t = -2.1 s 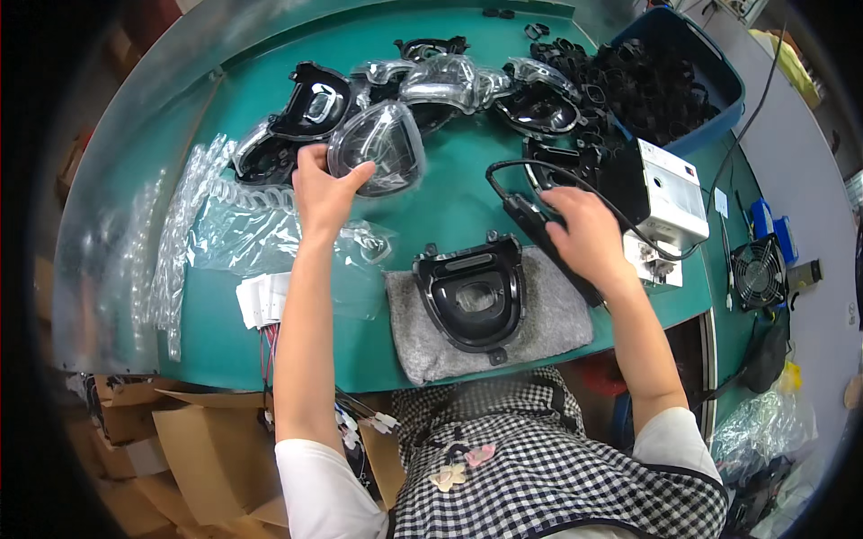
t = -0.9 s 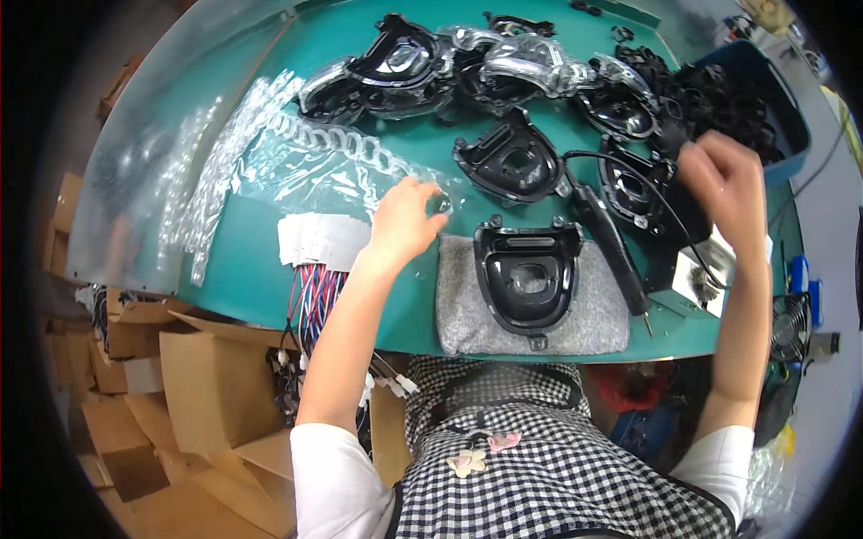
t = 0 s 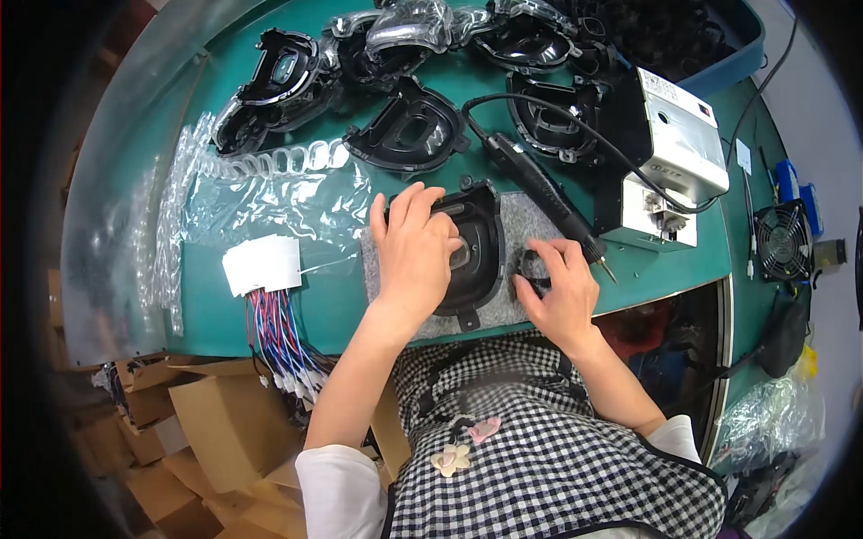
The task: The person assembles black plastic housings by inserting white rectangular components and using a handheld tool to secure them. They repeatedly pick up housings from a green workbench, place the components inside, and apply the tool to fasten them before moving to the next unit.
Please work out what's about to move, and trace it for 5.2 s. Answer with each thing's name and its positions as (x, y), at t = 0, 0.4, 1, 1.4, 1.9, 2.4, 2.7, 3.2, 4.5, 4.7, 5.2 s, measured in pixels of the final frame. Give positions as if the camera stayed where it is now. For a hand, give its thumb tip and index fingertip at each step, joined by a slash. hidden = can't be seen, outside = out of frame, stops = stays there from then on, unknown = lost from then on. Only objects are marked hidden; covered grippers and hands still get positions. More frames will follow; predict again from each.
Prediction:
black electric screwdriver: (542, 193) (542, 193) (542, 193) (542, 193) (542, 193) (544, 176) (619, 185) (646, 260) (757, 212) (721, 237) (626, 179)
white rectangular board with wires: hidden hidden hidden hidden hidden hidden hidden (296, 232) (453, 253) (461, 250) (466, 254)
small black plastic ring: (534, 265) (533, 252) (458, 267) (457, 261) (460, 265) (454, 265) (454, 265) (454, 265) hidden hidden hidden
left hand: (450, 242)/(447, 238) (451, 261)/(449, 239) (462, 295)/(417, 244) (465, 281)/(433, 236) (471, 293)/(454, 247) (259, 297)/(248, 286) (305, 270)/(291, 230) (300, 276)/(292, 243) (468, 290)/(437, 222) (476, 284)/(451, 218) (480, 288)/(462, 220)
right hand: (522, 281)/(534, 245) (530, 276)/(535, 224) (467, 288)/(456, 249) (501, 291)/(521, 216) (488, 306)/(505, 233) (565, 213)/(566, 156) (601, 233)/(613, 174) (587, 281)/(640, 212) (725, 196)/(748, 144) (672, 227)/(716, 143) (504, 219)/(561, 119)

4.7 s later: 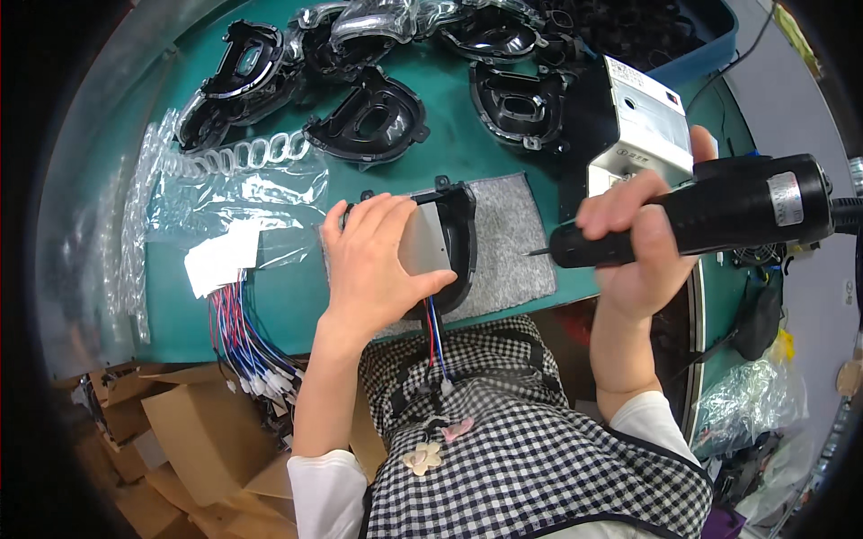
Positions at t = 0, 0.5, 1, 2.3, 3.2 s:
black electric screwdriver: (694, 216) (594, 157) (612, 172) (519, 199) (723, 261)
black plastic housing: (418, 251) (420, 250) (421, 247) (474, 243) (216, 332)
white rectangular board with wires: (422, 240) (427, 244) (428, 238) (472, 241) (230, 336)
left hand: (439, 275)/(412, 207) (444, 279)/(423, 209) (446, 270)/(425, 207) (478, 280)/(448, 207) (201, 362)/(199, 322)
right hand: (643, 206)/(687, 126) (464, 200)/(525, 100) (502, 206)/(524, 114) (441, 253)/(479, 122) (746, 245)/(756, 185)

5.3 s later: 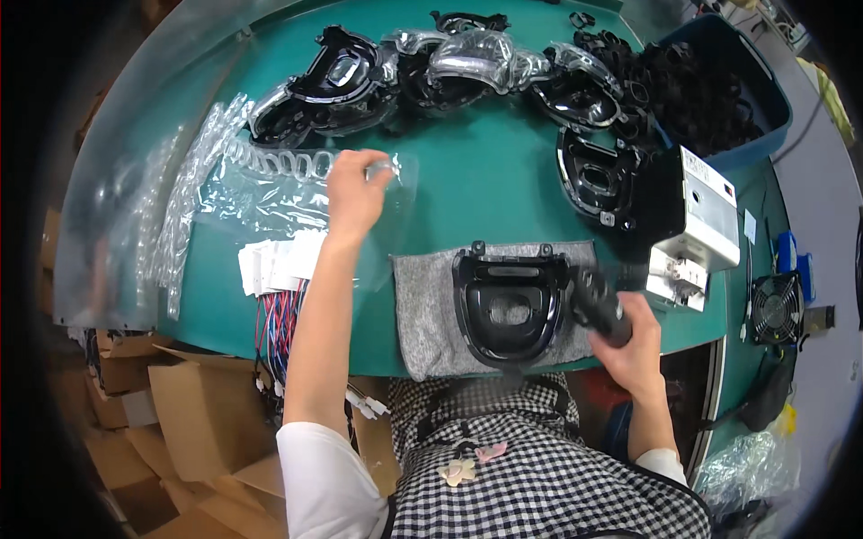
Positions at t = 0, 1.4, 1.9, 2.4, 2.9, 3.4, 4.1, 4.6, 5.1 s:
black electric screwdriver: (601, 309) (507, 298) (603, 299) (601, 298) (652, 319) (781, 322) (748, 261) (744, 338) (712, 277)
white rectangular board with wires: hidden hidden hidden hidden (313, 242) (299, 232) (319, 234) (404, 297) (522, 299)
small clear oval lens: (382, 170) hidden (518, 309) (518, 309) (518, 309) (518, 309) (518, 309) (518, 309) hidden
left hand: (392, 179)/(386, 156) (503, 335)/(488, 286) (525, 330)/(511, 284) (517, 335)/(497, 282) (315, 268)/(312, 217) (303, 268)/(306, 200) (326, 264)/(324, 198) (418, 340)/(398, 261) (525, 329)/(527, 270)
right hand: (593, 337)/(607, 301) (532, 327)/(528, 288) (579, 341)/(591, 290) (568, 328)/(582, 294) (617, 334)/(637, 282) (774, 305)/(798, 274) (728, 259)/(740, 217) (756, 339)/(766, 270) (668, 288)/(682, 203)

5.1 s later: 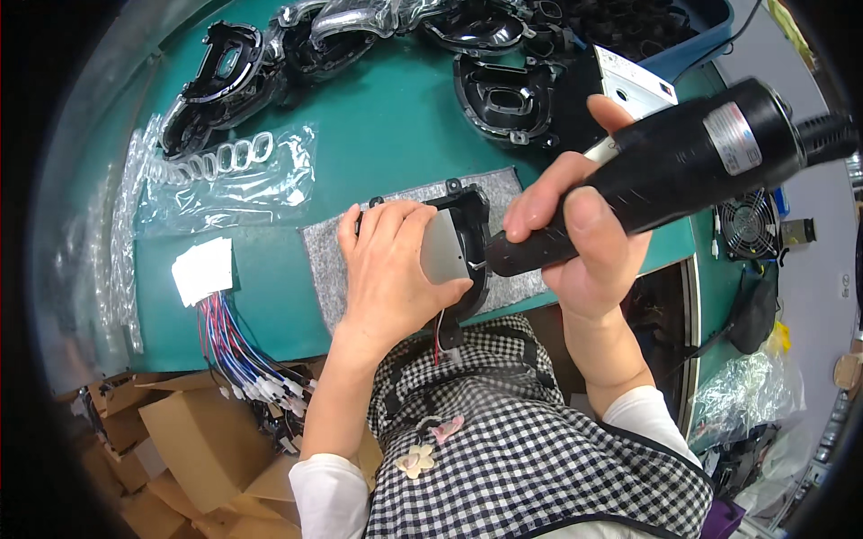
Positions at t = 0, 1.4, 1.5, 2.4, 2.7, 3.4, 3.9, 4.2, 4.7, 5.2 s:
black electric screwdriver: (647, 175) (625, 147) (632, 149) (760, 211) (737, 211) (453, 261) (449, 269) (712, 300) (733, 272) (694, 139)
black plastic housing: (431, 253) (433, 257) (434, 257) (431, 252) (432, 254) (444, 251) (441, 256) (435, 248) (225, 418) hidden
white rectangular board with wires: (436, 249) (441, 247) (442, 248) (435, 245) (429, 244) (438, 240) (436, 242) (439, 239) (218, 429) hidden
left hand: (449, 282)/(432, 216) (458, 281)/(438, 211) (458, 281)/(438, 212) (457, 278)/(425, 203) (441, 283)/(390, 200) (446, 284)/(412, 213) (442, 280)/(408, 208) (388, 234)/(363, 205) (232, 429)/(230, 419) (158, 380)/(158, 368)
right hand: (578, 196)/(588, 93) (515, 184)/(545, 89) (527, 185)/(552, 87) (735, 177)/(758, 152) (710, 190)/(728, 141) (394, 319)/(421, 151) (399, 324)/(379, 186) (738, 299)/(758, 182) (729, 248)/(746, 218) (686, 159)/(694, 152)

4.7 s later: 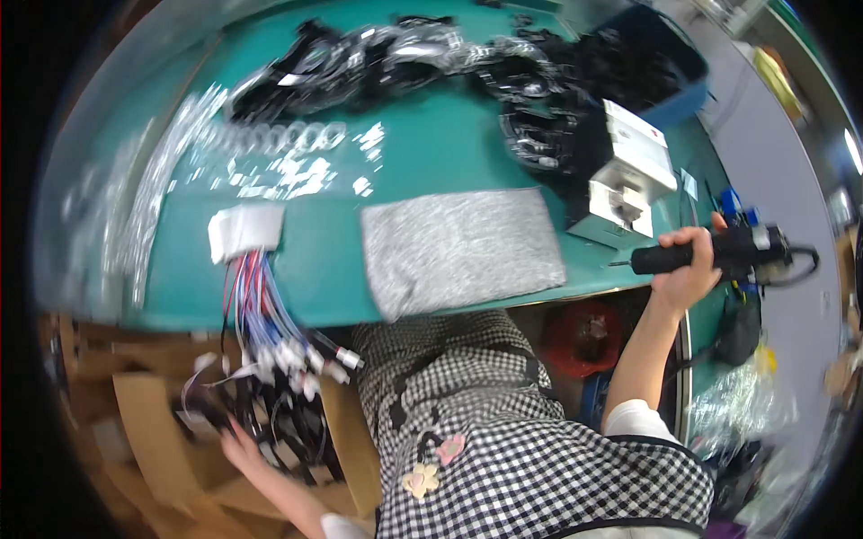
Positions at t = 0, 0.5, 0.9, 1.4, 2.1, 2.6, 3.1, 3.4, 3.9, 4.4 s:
black electric screwdriver: (708, 252) (674, 174) (679, 114) (594, 87) (544, 250) (518, 228) (538, 227) (442, 222) (526, 219) (574, 207)
black plastic housing: (539, 135) (539, 135) (522, 131) (453, 233) (462, 232) (462, 232) (462, 232) (457, 241) (457, 234) (460, 231)
small clear oval lens: hidden hidden hidden hidden (332, 140) (458, 222) (460, 239) (461, 237) stops
small black plastic ring: hidden hidden hidden hidden hidden hidden (529, 247) (506, 243) (463, 236) (462, 233)
left hand: (215, 424)/(214, 414) (150, 343)/(151, 335) (521, 183)/(539, 141) (451, 296)/(480, 251) (336, 145)/(327, 136) (445, 219)/(436, 216) (444, 244)/(444, 225) (446, 270)/(426, 226) (470, 257)/(452, 218) (467, 256)/(435, 198)
right hand: (701, 230)/(713, 212) (667, 190)/(674, 185) (664, 133)/(667, 122) (605, 104)/(607, 99) (563, 281)/(553, 248) (524, 260)/(543, 229) (532, 260)/(544, 229) (469, 247)/(468, 213) (515, 261)/(518, 219) (543, 241)/(549, 208)

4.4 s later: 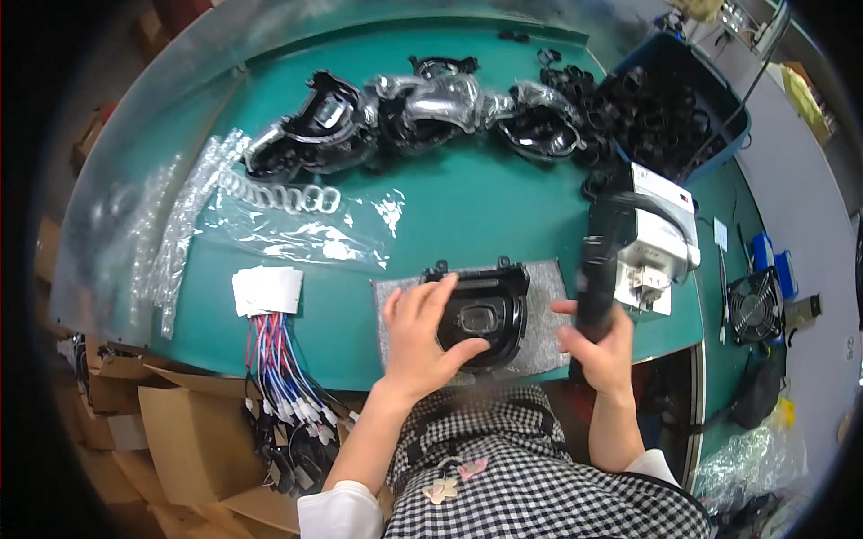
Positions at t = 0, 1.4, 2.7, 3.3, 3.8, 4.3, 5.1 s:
black electric screwdriver: (595, 294) (661, 323) (655, 266) (621, 249) (750, 296) (666, 319) (511, 274)
left hand: (482, 338)/(453, 280) (250, 310)/(222, 268) (483, 338)/(482, 278) (487, 339)/(484, 282) (483, 336)/(474, 273) (483, 339)/(462, 278) (490, 342)/(467, 280)
right hand: (558, 330)/(570, 291) (623, 323)/(668, 272) (604, 277)/(637, 204) (537, 281)/(562, 204) (734, 273)/(762, 248) (671, 326)/(687, 232) (482, 340)/(477, 225)

